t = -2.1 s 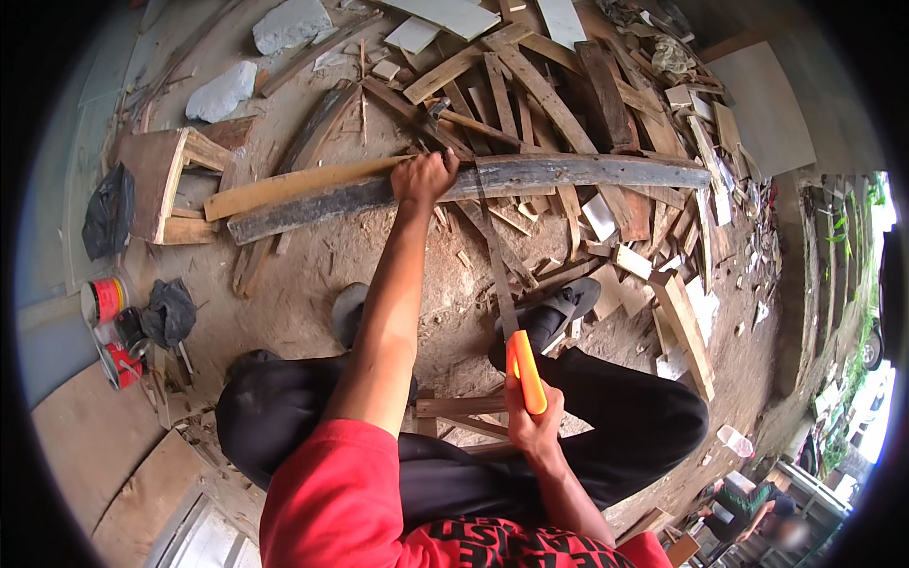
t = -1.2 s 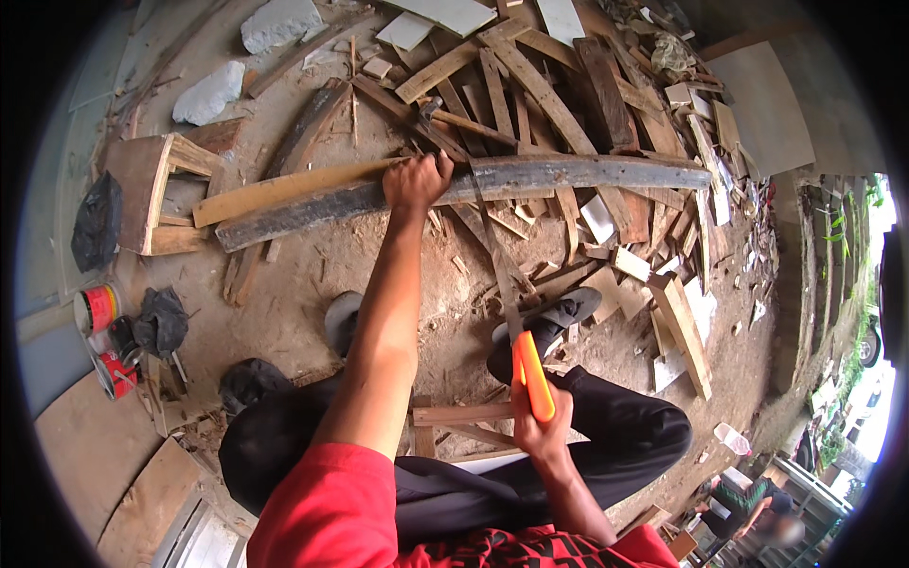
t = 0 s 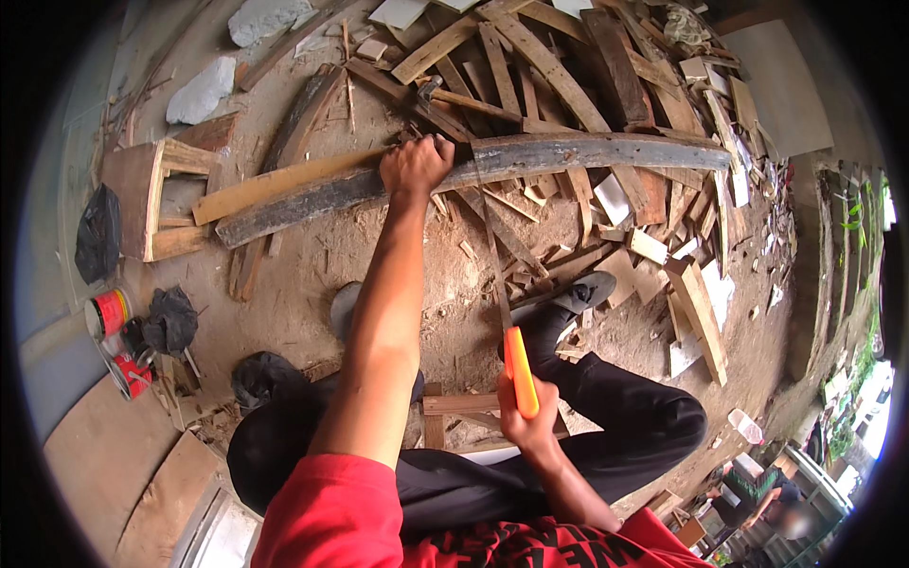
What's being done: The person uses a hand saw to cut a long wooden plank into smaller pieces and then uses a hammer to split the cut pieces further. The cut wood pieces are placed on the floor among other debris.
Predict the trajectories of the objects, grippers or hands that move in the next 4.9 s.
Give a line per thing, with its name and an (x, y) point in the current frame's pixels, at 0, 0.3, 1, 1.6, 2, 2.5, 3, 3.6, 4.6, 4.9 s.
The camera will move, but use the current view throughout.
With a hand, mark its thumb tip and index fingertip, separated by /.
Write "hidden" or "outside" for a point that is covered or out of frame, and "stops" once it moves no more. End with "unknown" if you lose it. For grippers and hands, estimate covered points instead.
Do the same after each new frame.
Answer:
hand saw with orange handle: (507, 315) (491, 214) (508, 256) (490, 206) (490, 194) (492, 230) (495, 276) (510, 292) (489, 179) (510, 297)
right hand: (500, 376)/(501, 388) (489, 275)/(495, 294) (507, 320)/(507, 331) (487, 266)/(491, 283) (483, 254)/(489, 272) (485, 289)/(493, 305) (487, 329)/(493, 340) (506, 343)/(510, 356) (486, 242)/(491, 256) (510, 353)/(507, 357)

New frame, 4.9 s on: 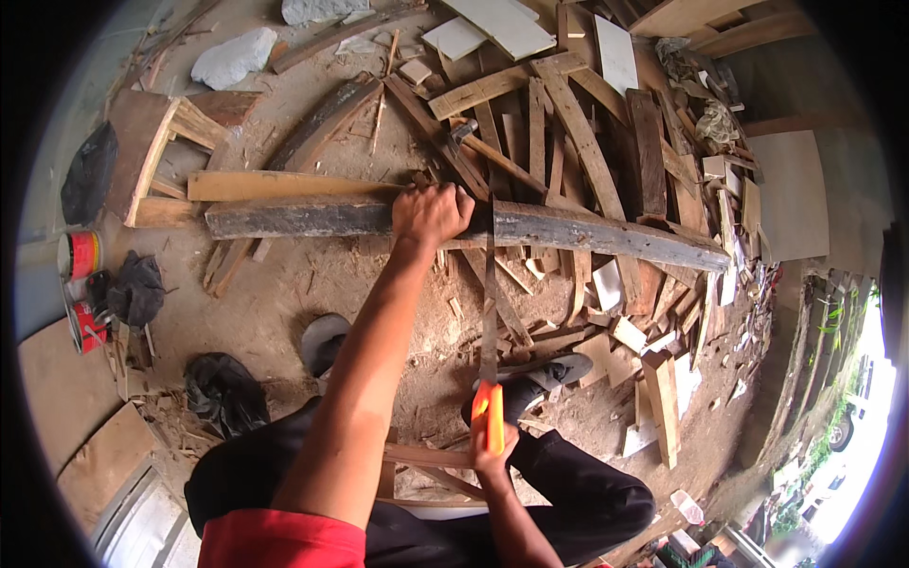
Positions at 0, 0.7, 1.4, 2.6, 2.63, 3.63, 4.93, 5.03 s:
hand saw with orange handle: (489, 362) (496, 275) (493, 367) (473, 386) (476, 398) (485, 329) (498, 397) (513, 397)
left hand: (458, 193)/(446, 203) (465, 196)/(448, 201) (464, 190)/(448, 196) (445, 193)/(425, 200) (445, 192)/(425, 199) (450, 188)/(433, 196) stops
right hand: (477, 417)/(474, 420) (482, 338)/(484, 354) (485, 427)/(493, 398) (461, 417)/(459, 421) (462, 423)/(460, 426) (468, 387)/(470, 392) (482, 458)/(488, 469) (497, 474)/(500, 482)

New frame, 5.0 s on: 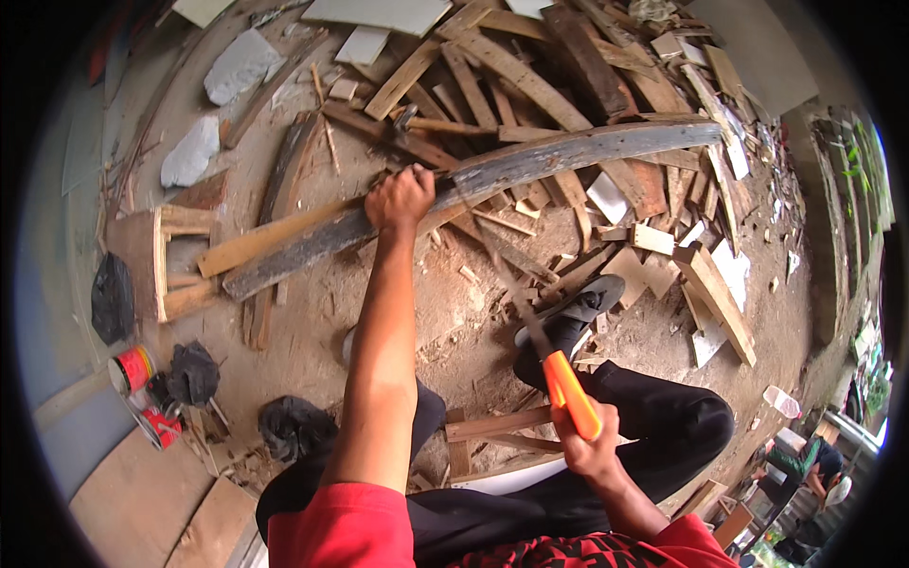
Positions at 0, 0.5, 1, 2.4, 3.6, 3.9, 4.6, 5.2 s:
hand saw with orange handle: (540, 338) (564, 357) (567, 366) (571, 374) (524, 338) (532, 334) (625, 344) (635, 304)
long dark weathered wooden plank: (457, 187) (474, 172) (468, 192) (486, 229) (480, 223) (479, 223) (510, 245) (523, 266)
left hand: (418, 168)/(411, 184) (444, 168)/(412, 178) (456, 213)/(420, 190) (464, 257)/(440, 198) (464, 253)/(434, 213) (470, 255)/(434, 216) (463, 290)/(453, 246) (484, 319)/(473, 283)
right hand: (548, 419)/(555, 427) (563, 418)/(569, 422) (568, 420)/(570, 428) (570, 435)/(576, 443) (524, 402)/(529, 413) (531, 395)/(537, 406) (600, 380)/(602, 382) (571, 296)/(595, 291)

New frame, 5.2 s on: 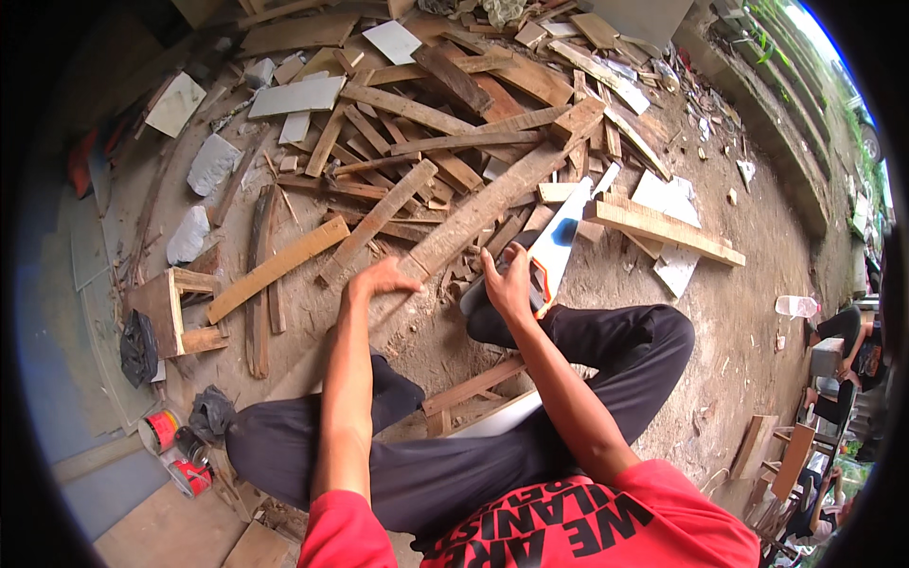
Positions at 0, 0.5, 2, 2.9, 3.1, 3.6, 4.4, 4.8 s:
hand saw with orange handle: (557, 244) (558, 243) (555, 236) (550, 225) (498, 252) (421, 259) (423, 274) (429, 276)
long dark weathered wooden plank: (443, 244) (447, 254) (379, 207) (381, 205) (377, 193) (372, 195) (379, 205) (385, 204)
left hand: (420, 292)/(413, 273) (425, 307)/(399, 279) (370, 226)/(351, 213) (377, 212)/(347, 212) (354, 194)/(345, 214) (345, 191)/(342, 210) (366, 203)/(343, 209) (388, 225)/(350, 211)
right hand: (485, 251)/(513, 245) (462, 219)/(469, 222) (530, 269)/(546, 257) (567, 258)/(576, 245) (528, 306)/(541, 273) (462, 307)/(464, 274) (465, 322)/(466, 289) (469, 323)/(472, 291)

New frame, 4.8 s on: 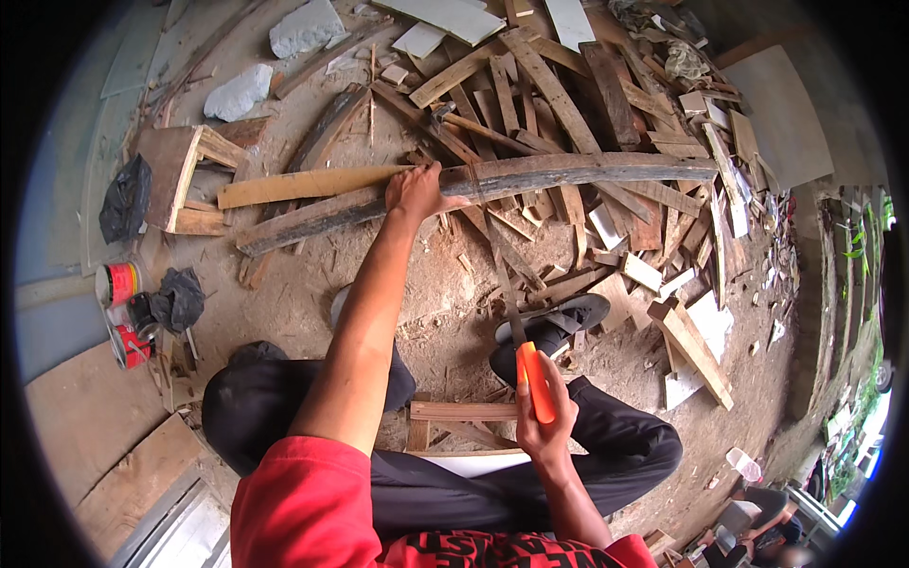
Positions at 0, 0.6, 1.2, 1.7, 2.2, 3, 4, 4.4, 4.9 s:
hand saw with orange handle: (517, 327) (510, 308) (509, 304) (510, 285) (496, 255) (506, 280) (485, 211) (496, 304) (493, 296)
long dark weathered wooden plank: (476, 182) (471, 168) (470, 167) (473, 172) (465, 170) (468, 166) (475, 166) (469, 162) (472, 170)
left hand: (468, 207)/(432, 165) (454, 164)/(426, 164) (442, 147)/(425, 170) (440, 157)/(428, 167) (431, 152)/(424, 168) (432, 151)/(423, 164) (441, 155)/(428, 165) (433, 148)/(422, 163) (431, 158)/(424, 167)
right hand: (522, 385)/(543, 356) (513, 367)/(538, 336) (513, 362)/(533, 327) (512, 337)/(531, 303) (499, 305)/(518, 270) (507, 315)/(520, 281) (487, 259)/(503, 227) (497, 350)/(514, 322) (499, 332)/(548, 291)

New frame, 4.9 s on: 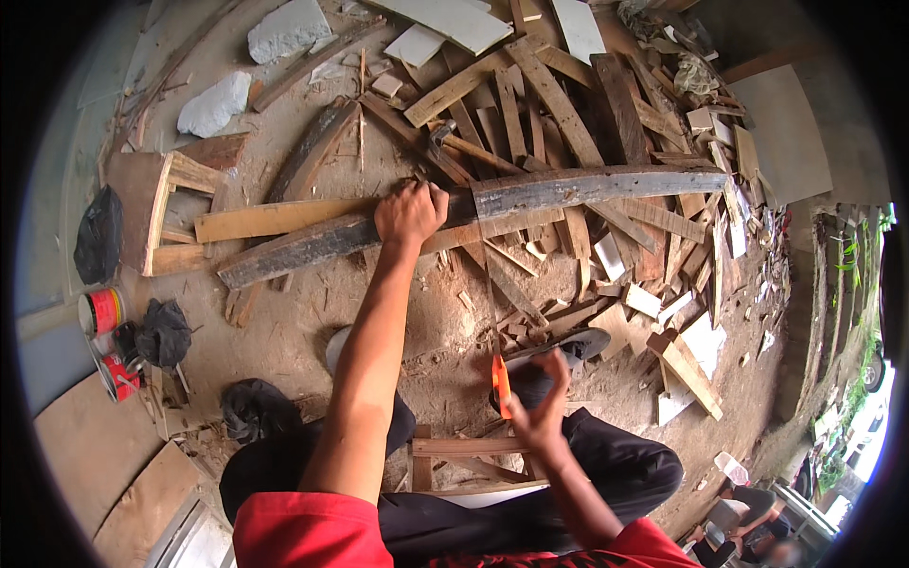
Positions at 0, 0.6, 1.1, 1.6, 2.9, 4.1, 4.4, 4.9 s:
hand saw with orange handle: (496, 341) (496, 341) (496, 341) (501, 340) (497, 259) (515, 336) (507, 352) (520, 354)
hammer with wooden handle: (476, 151) (468, 140) (568, 115) stops
left hand: (429, 188)/(421, 195) (430, 190)/(423, 200) (430, 183)/(420, 198) (434, 173)/(421, 193) (433, 180)/(418, 189) (446, 200)/(430, 199) (431, 181)/(420, 189) (433, 177)/(420, 190)
right hand: (505, 382)/(556, 343) (480, 156)/(493, 145) (540, 189)/(563, 159) (501, 390)/(513, 384) (504, 320)/(509, 324) (515, 383)/(516, 387) (511, 396)/(513, 380) (520, 389)/(521, 388)

